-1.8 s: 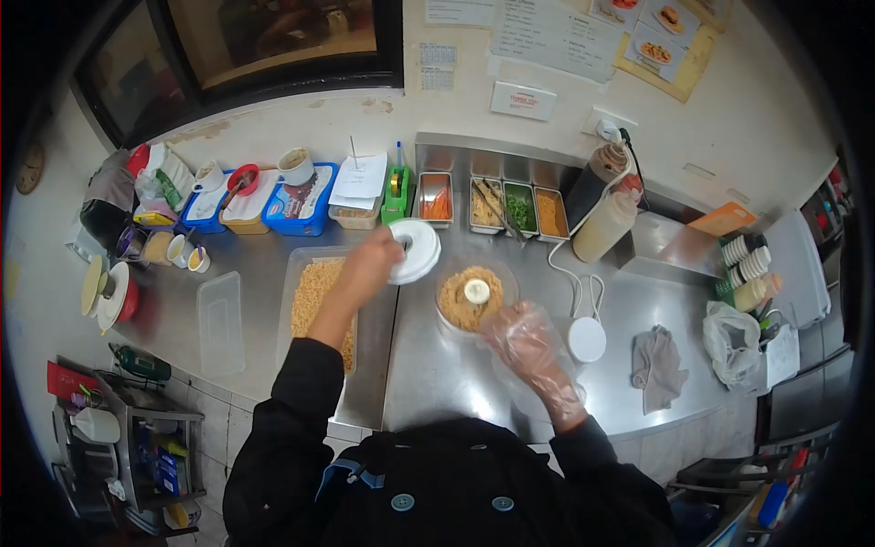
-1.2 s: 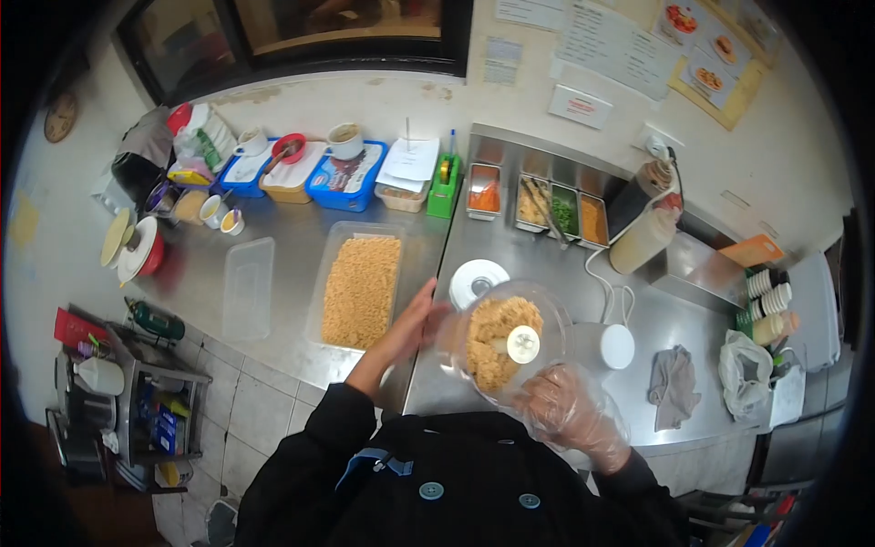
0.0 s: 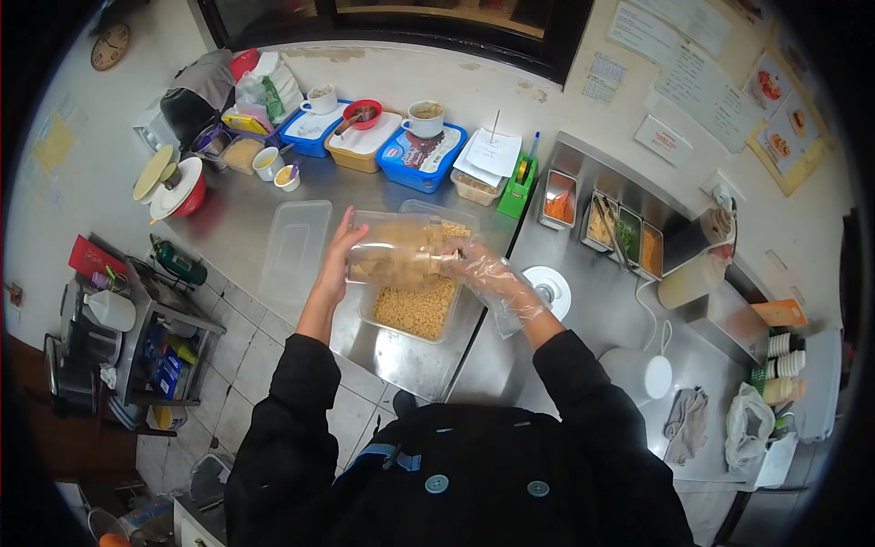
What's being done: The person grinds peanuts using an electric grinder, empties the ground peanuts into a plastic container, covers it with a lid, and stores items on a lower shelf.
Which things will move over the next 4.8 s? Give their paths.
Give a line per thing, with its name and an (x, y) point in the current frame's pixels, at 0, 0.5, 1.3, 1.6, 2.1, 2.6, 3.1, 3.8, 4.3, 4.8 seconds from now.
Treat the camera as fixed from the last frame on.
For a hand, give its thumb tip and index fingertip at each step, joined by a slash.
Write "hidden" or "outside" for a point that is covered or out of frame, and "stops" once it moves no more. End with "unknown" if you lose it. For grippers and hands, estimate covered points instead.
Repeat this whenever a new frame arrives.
clear grinder bowl: (396, 250) (396, 253) (390, 265) (394, 265) (391, 259) (361, 235) (360, 246) (393, 234) (409, 229) (370, 225)
grinder blade with white shaft: (435, 253) (455, 265) (449, 276) (449, 275) (455, 274) (422, 287) (461, 240) (455, 248) (466, 260) (459, 241)
left hand: (361, 227)/(351, 209) (374, 228)/(350, 201) (381, 250)/(353, 202) (383, 247)/(357, 200) (372, 233)/(351, 197) (327, 203)/(328, 191) (328, 216)/(327, 203) (373, 217)/(350, 179) (408, 231)/(379, 165) (333, 212)/(336, 184)
right hand: (444, 268)/(447, 260) (468, 275)/(468, 267) (467, 286)/(469, 277) (472, 287)/(474, 272) (482, 287)/(483, 270) (455, 289)/(448, 274) (489, 247)/(489, 239) (477, 265)/(478, 248) (489, 274)/(492, 263) (490, 266)/(494, 252)

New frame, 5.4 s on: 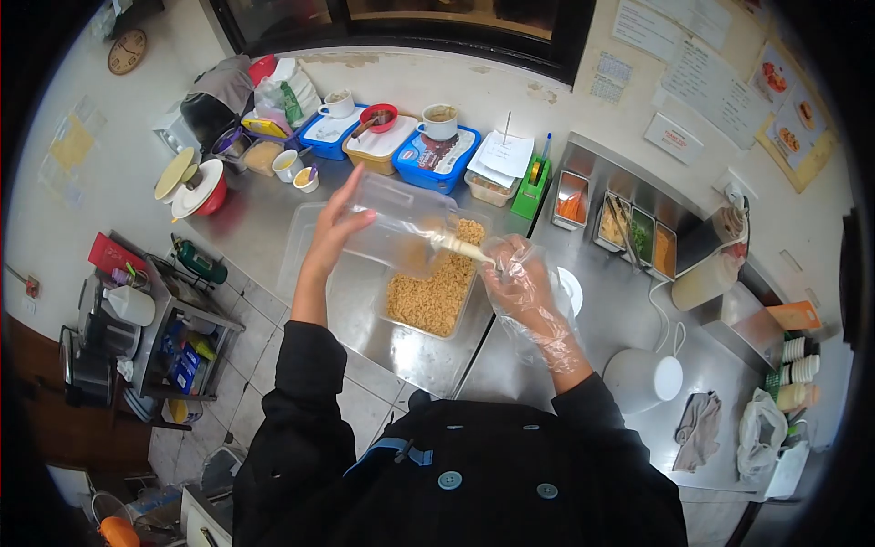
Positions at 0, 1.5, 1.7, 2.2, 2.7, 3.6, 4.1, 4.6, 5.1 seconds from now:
clear grinder bowl: (399, 226) (399, 237) (398, 253) (386, 237) (426, 228) (354, 222) (337, 248) (346, 255) (396, 244)
grinder blade with white shaft: (458, 246) (407, 236) (402, 245) (407, 240) (470, 260) (472, 269) (445, 240) (449, 304) (459, 279)
left hand: (366, 212)/(359, 168) (324, 233)/(359, 186) (318, 238)/(356, 186) (306, 224)/(341, 181) (420, 223)/(408, 159) (313, 219)/(305, 195) (291, 250)/(290, 227) (302, 256)/(299, 233) (391, 259)/(367, 183)
right hand: (489, 266)/(491, 254) (439, 276)/(437, 263) (436, 280)/(434, 264) (454, 274)/(453, 265) (492, 276)/(496, 266) (494, 284)/(502, 277) (461, 259)/(469, 256) (476, 317)/(480, 314) (479, 289)/(487, 279)

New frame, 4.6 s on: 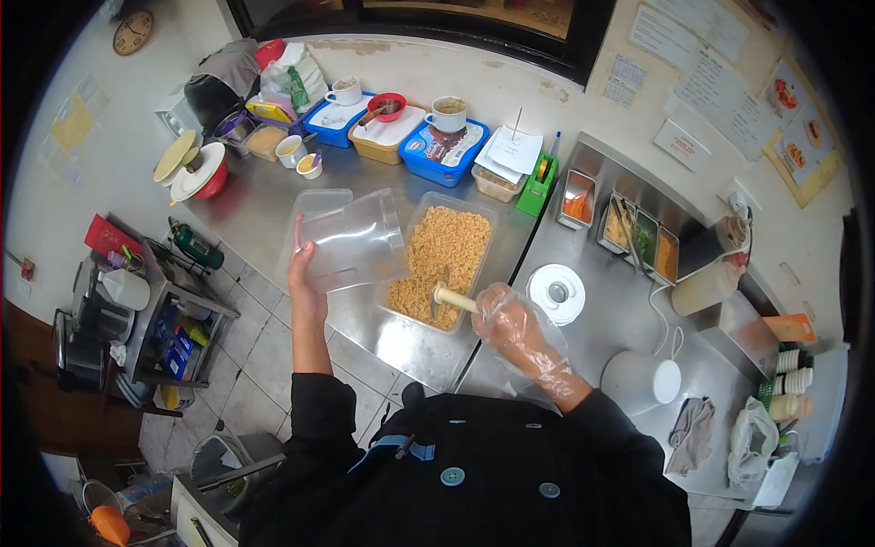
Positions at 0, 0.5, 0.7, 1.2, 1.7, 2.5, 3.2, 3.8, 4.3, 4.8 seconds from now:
round white grinder lid: (556, 293) (556, 293) (556, 293) (556, 293) (556, 293) (573, 277) (584, 267) (632, 294) stops
clear grinder bowl: (353, 243) (410, 233) (418, 240) (454, 266) (494, 308) (599, 284) (607, 308) stops
grinder blade with white shaft: (455, 298) (467, 272) (479, 264) (501, 279) (501, 337) (603, 282) (624, 295) stops
white power plug with cord: (738, 202) (738, 202) (738, 202) (738, 202) (738, 202) (738, 202) (738, 202) (738, 202) (741, 206) (727, 281)
left hand: (307, 243)/(304, 219) (401, 249)/(380, 170) (408, 245)/(390, 170) (385, 262)/(438, 256) (440, 286)/(490, 281) (538, 258)/(578, 275) (582, 310)/(582, 274) (624, 338)/(643, 303) (613, 323)/(623, 299) (629, 353)/(642, 335)
right hand: (481, 312)/(486, 309) (487, 284)/(496, 274) (502, 280)/(512, 281) (558, 305)/(570, 298) (538, 359)/(520, 345) (654, 278)/(652, 268) (654, 294)/(651, 291) (758, 223)/(755, 226) (735, 199)/(741, 196) (785, 318)/(779, 322)

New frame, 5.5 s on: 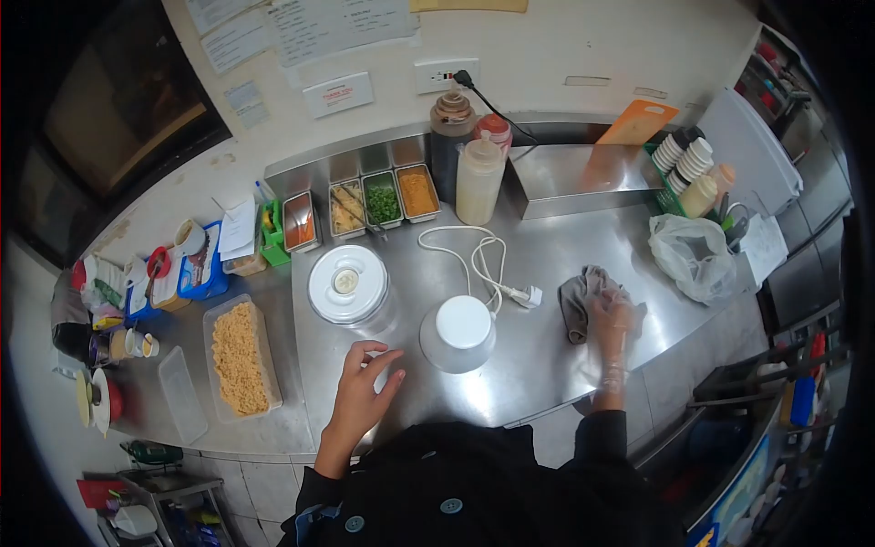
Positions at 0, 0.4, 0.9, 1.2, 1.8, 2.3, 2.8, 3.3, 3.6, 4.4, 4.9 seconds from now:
clear rectangular container of ground peanuts: (241, 360) (241, 360) (241, 360) (241, 360) (241, 360) (241, 360) (241, 360) (235, 361) (234, 364) (228, 377) (230, 400)
clear rectangular lid: (182, 395) (182, 395) (182, 395) (182, 395) (182, 395) (217, 367) (219, 366) (230, 362) (230, 364) (228, 376) (229, 399)
grey cloth: (591, 301) (600, 305) (601, 317) (588, 326) (591, 319) stops
left hand: (402, 375)/(402, 353) (371, 366)/(365, 344) (318, 289)/(316, 276) (250, 346)/(236, 333) (197, 442)/(198, 449) (221, 422)/(215, 416) (235, 432)/(236, 423) (240, 425)/(240, 412) (221, 376)/(206, 332) (236, 446)/(232, 436) (238, 452)/(236, 452)
right hand: (589, 301)/(600, 296) (584, 318)/(601, 293) (553, 313)/(564, 289) (516, 323)/(522, 299) (309, 381)/(305, 365) (258, 393)/(249, 382) (267, 397)/(266, 367) (262, 398)/(267, 365) (246, 366)/(234, 309) (280, 403)/(285, 365) (296, 356)/(295, 333)

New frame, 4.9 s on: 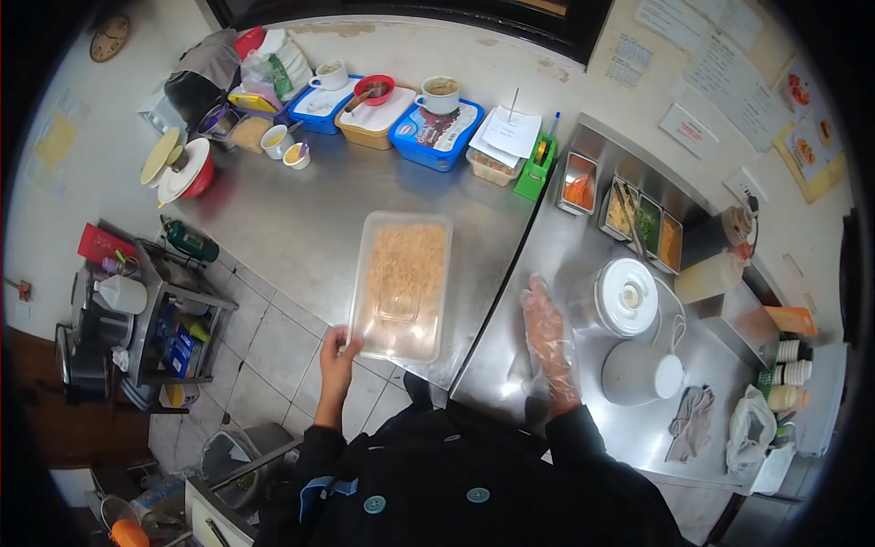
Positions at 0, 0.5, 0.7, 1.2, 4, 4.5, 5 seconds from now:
clear rectangular container of ground peanuts: (402, 287) (298, 369) (221, 394) (179, 400) hidden (165, 355) (173, 361)
clear rectangular lid: (402, 286) (298, 369) (221, 394) (179, 400) hidden (164, 355) (173, 361)
left hand: (358, 339)/(352, 335) (280, 441)/(288, 413) (232, 464)/(235, 438) (193, 446)/(199, 432) unknown
right hand: (526, 303)/(532, 279) (398, 347)/(401, 316) (373, 318)/(367, 294) (196, 393)/(205, 390) unknown

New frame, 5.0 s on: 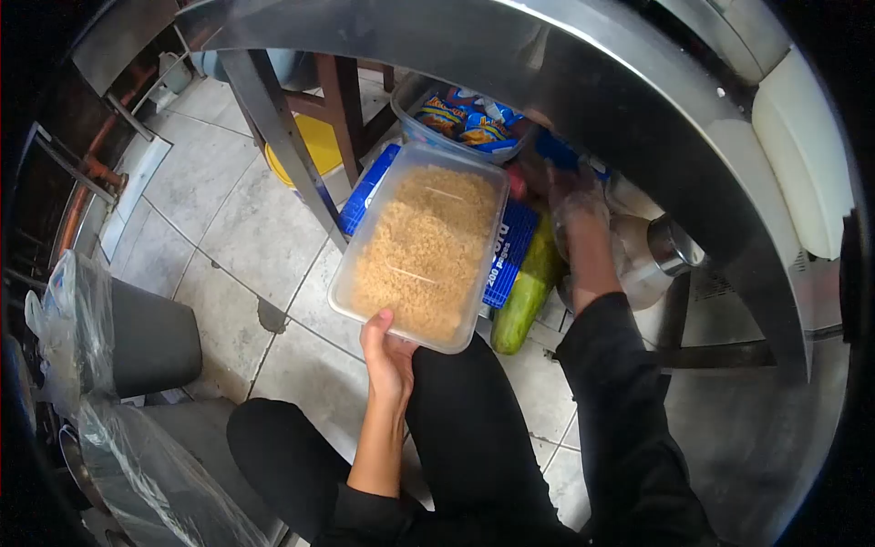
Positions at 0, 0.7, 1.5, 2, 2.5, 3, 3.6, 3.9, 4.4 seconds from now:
clear rectangular container of ground peanuts: (421, 246) (419, 251) (338, 393) (423, 298) (570, 162) (570, 161) (565, 167) (562, 154) (562, 154)
clear rectangular lid: (421, 246) (419, 251) (338, 393) (422, 299) (570, 159) (570, 158) (565, 164) (562, 151) (562, 151)
blue ice cream tub with purple label: (565, 153) (515, 168) (437, 195) (427, 191) (427, 191) (427, 191) (427, 191) (427, 191) (434, 179)
left hand: (380, 310)/(389, 285) (372, 325)/(370, 294) (276, 486)/(287, 432) (392, 438)/(388, 384) (317, 90)/(295, 79) (311, 98)/(298, 91) stops
right hand: (591, 145)/(570, 138) (592, 126)/(577, 118) (526, 233)/(514, 214) (482, 430)/(475, 395) (622, 171)/(592, 146) (615, 169)/(597, 154) (609, 160)/(592, 149) (530, 175)/(518, 176) (522, 195)/(512, 184)

